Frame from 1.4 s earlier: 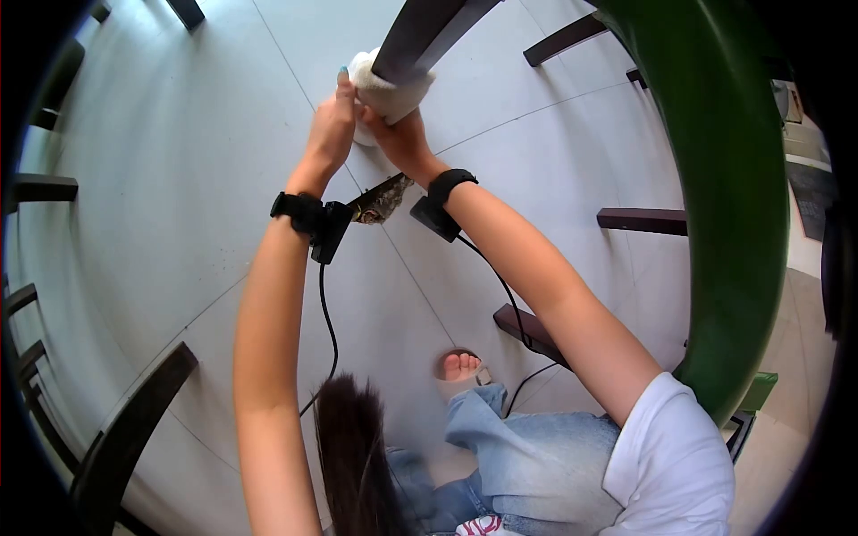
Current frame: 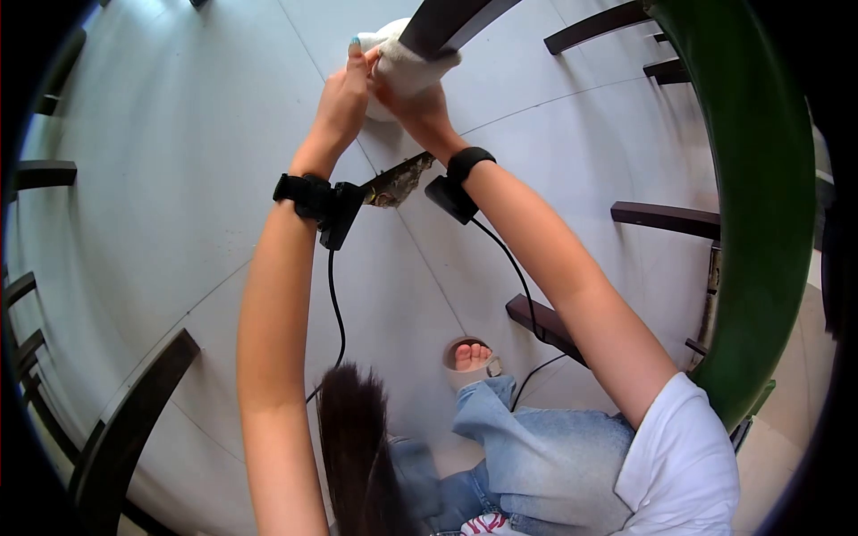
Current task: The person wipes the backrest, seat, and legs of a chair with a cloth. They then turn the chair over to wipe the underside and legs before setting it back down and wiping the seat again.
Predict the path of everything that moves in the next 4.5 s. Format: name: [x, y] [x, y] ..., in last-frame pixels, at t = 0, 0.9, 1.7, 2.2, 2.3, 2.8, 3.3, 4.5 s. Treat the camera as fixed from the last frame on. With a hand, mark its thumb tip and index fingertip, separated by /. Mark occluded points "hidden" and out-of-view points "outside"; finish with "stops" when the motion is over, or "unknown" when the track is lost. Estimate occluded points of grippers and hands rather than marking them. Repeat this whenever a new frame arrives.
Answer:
beige cloth: [405, 67] [446, 64] [477, 326] [596, 433] [591, 430] [501, 439] [181, 311] hidden
green padded chair with dark wooden legs: [753, 181] [753, 181] [753, 181] [732, 251] [732, 238] [722, 235] [473, 89] [139, 366]
left hand: [356, 44]/[385, 47] [419, 91]/[394, 55] [472, 291]/[487, 273] [614, 433]/[645, 362] [613, 429]/[642, 359] [526, 448]/[560, 359] [158, 311]/[118, 230] unknown
right hand: [366, 93]/[387, 57] [425, 78]/[428, 69] [462, 413]/[476, 355] [599, 395]/[620, 361] [612, 382]/[630, 351] [524, 361]/[525, 329] [515, 379]/[502, 365] [325, 533]/[258, 441]

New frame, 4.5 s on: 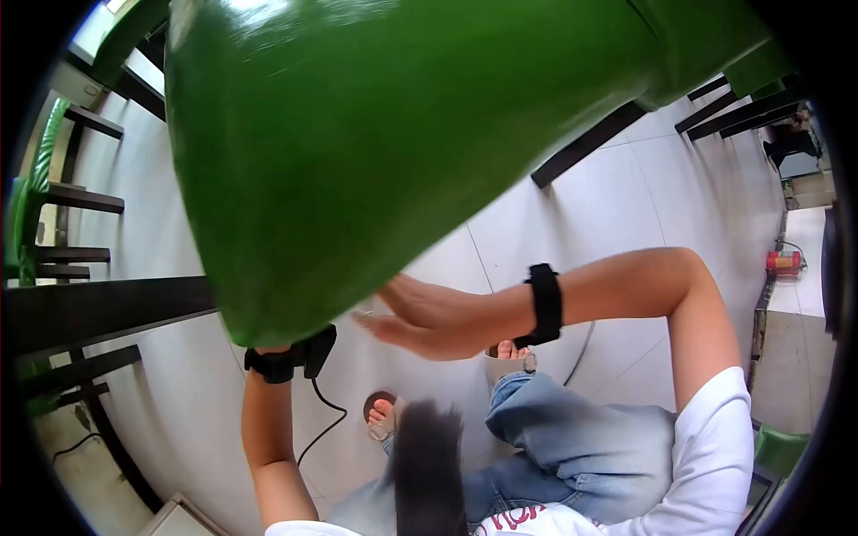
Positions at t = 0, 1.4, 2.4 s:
beige cloth: hidden [221, 260] [664, 164]
green padded chair with dark wooden legs: [382, 114] [379, 32] outside
left hand: [276, 228]/[215, 192] [205, 259]/[176, 187] [646, 139]/[607, 88]
right hand: [366, 330]/[350, 257] [681, 59]/[653, 30] [703, 168]/[630, 146]

